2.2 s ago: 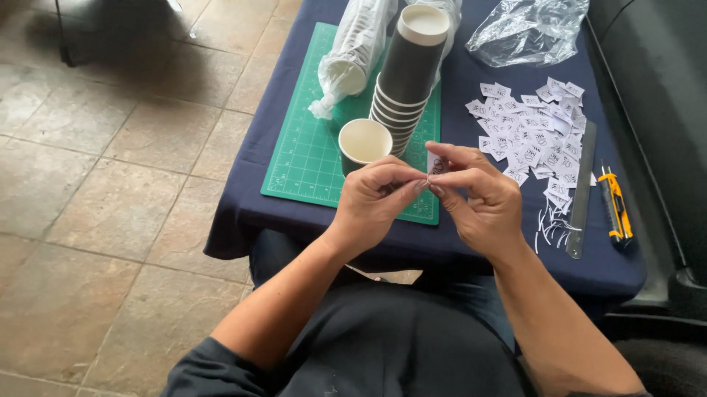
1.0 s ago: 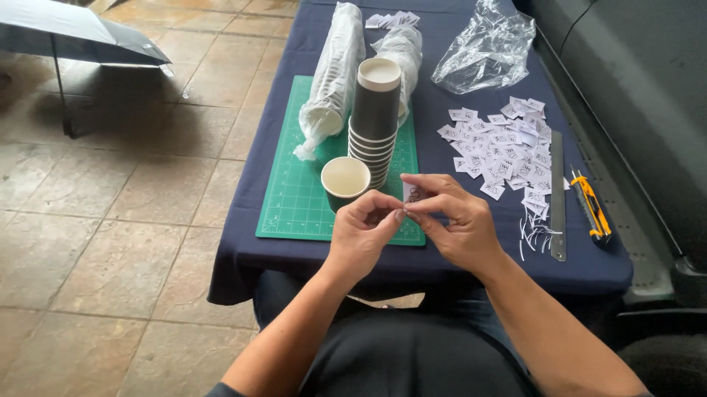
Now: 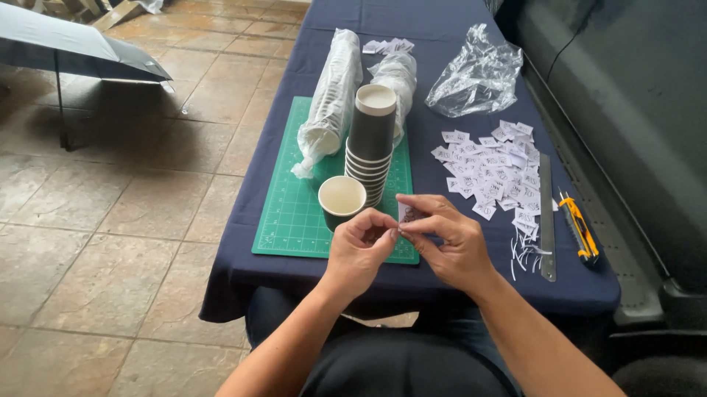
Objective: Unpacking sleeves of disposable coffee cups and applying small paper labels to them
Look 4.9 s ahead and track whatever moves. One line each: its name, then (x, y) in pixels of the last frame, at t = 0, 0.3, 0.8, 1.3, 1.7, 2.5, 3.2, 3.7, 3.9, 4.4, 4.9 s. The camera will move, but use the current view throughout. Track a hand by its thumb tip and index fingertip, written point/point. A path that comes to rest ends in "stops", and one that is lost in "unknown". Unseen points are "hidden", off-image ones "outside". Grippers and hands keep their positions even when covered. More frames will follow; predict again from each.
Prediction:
black paper cup: (341, 201) (341, 201) (341, 201) (341, 201) (341, 201) (341, 201) (341, 201) (362, 222) (364, 230) (354, 231) (355, 232)
small printed logo label: (408, 212) (406, 219) (400, 224) (454, 206) (450, 209) (423, 225) (442, 220) (437, 224) (439, 221) stops
left hand: (398, 230)/(399, 226) (397, 235)/(398, 231) (399, 238)/(401, 238) (391, 232)/(392, 230) (403, 237)/(407, 236) (408, 238)/(424, 225) (362, 218)/(323, 189) (374, 237)/(345, 192) (353, 229)/(351, 194) (352, 233)/(348, 205) (343, 226)/(352, 212)
right hand: (402, 231)/(402, 228) (399, 235)/(399, 230) (404, 240)/(406, 235) (473, 206)/(469, 209) (468, 212)/(467, 215) (440, 221)/(442, 213) (451, 230)/(453, 226) (448, 240)/(446, 231) (451, 238)/(448, 230) (454, 235)/(452, 226) (456, 233)/(453, 225)

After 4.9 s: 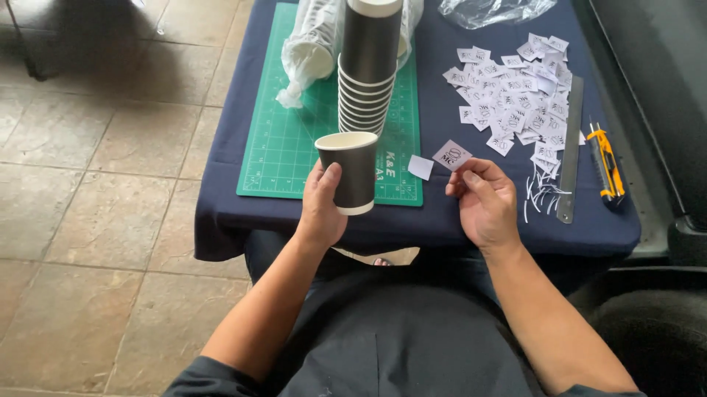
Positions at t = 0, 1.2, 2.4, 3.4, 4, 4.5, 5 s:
black paper cup: (349, 172) (389, 188) (380, 172) (377, 174) stops
small printed logo label: (452, 156) (457, 102) (398, 181) (389, 183) stops
left hand: (335, 165)/(346, 148) (359, 166)/(394, 179) (368, 170)/(383, 156) (365, 167)/(386, 155) (366, 171)/(385, 156) (373, 176)/(385, 159) (381, 180)/(385, 164)
right hand: (466, 172)/(464, 162) (426, 170)/(465, 117) (412, 180)/(412, 184) (399, 180)/(399, 186) stops

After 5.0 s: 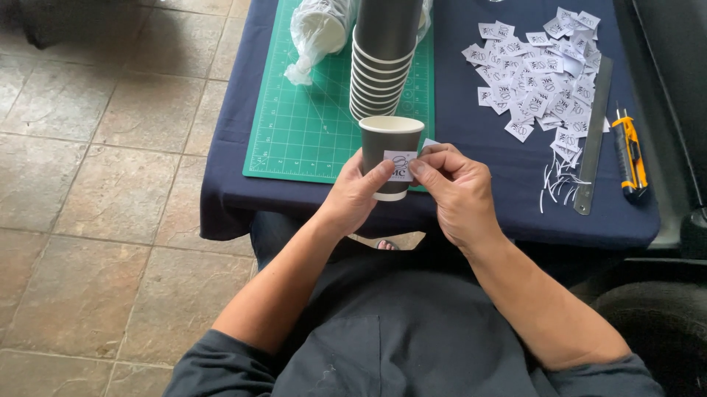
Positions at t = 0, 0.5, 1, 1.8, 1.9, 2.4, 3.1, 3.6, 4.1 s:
black paper cup: (390, 157) (393, 162) (390, 161) (477, 117) (495, 73) (401, 51) stops
black paper cup: (388, 22) (388, 22) (388, 22) (388, 22) (388, 22) (388, 22) outside (445, 53) (361, 126)
stack of black paper cups: (382, 55) (382, 55) (382, 55) (382, 55) (382, 55) (357, 50) (348, 58) (331, 63) (326, 42)
small printed logo label: (400, 167) (397, 171) (398, 185) (496, 131) (513, 74) hidden hidden hidden hidden
left hand: (395, 163)/(399, 146) (402, 170)/(402, 156) (419, 198)/(389, 146) (412, 169)/(382, 102) (393, 123)/(343, 69) (378, 88)/(331, 33) (376, 66)/(329, 14) (357, 86)/(306, 33) (345, 155)/(323, 130)
right hand: (409, 164)/(412, 172) (401, 166)/(435, 130) (404, 175)/(415, 143) (456, 135)/(473, 103) (476, 94)/(505, 55) (401, 61)/(415, 4) outside (442, 71)/(473, 20) (475, 111)/(484, 84)

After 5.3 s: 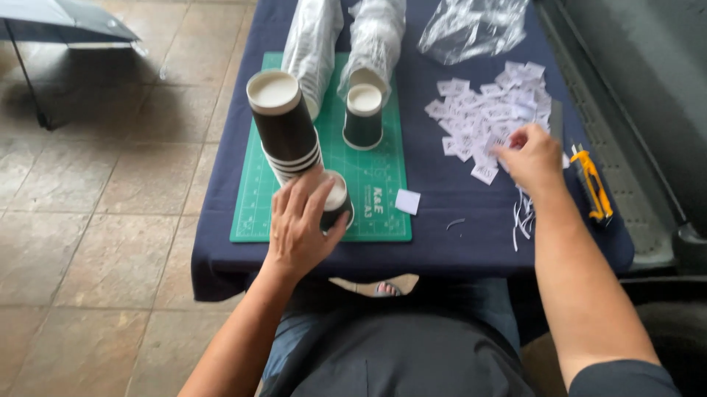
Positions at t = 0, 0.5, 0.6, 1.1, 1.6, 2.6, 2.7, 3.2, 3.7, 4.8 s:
small printed logo label: hidden (423, 183) (417, 187) (415, 203) stops
left hand: (348, 210)/(335, 179) (402, 196)/(400, 179) (408, 188)/(403, 179) (403, 198)/(405, 203) (398, 206)/(402, 209) (403, 216)/(405, 210) stops
right hand: (495, 149)/(512, 143) (427, 186)/(431, 169) (420, 194)/(424, 179) (415, 192)/(422, 182) (402, 216)/(409, 206) (404, 218)/(406, 212) stops

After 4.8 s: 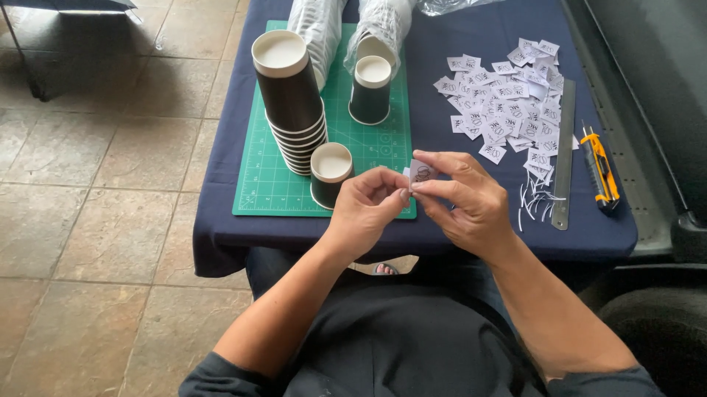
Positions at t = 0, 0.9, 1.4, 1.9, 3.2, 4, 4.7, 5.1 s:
black paper cup: (330, 173) (330, 173) (330, 173) (330, 173) (330, 173) (374, 187) (397, 183) (402, 195)
small printed logo label: (422, 172) (412, 182) (420, 177) (420, 181) (499, 166) (474, 130) (467, 110) (467, 105)
left hand: (412, 191)/(414, 187) (408, 192)/(407, 192) (426, 196)/(421, 187) (412, 180)/(407, 174) (406, 179)/(410, 153) (366, 183)/(351, 155) (394, 201)/(376, 158) (374, 181)/(388, 172)
right hand: (412, 192)/(414, 188) (425, 188)/(423, 192) (426, 192)/(429, 195) (427, 195)/(425, 195) (497, 176)/(508, 157) (430, 206)/(475, 141) (401, 194)/(473, 126) (411, 188)/(472, 119)

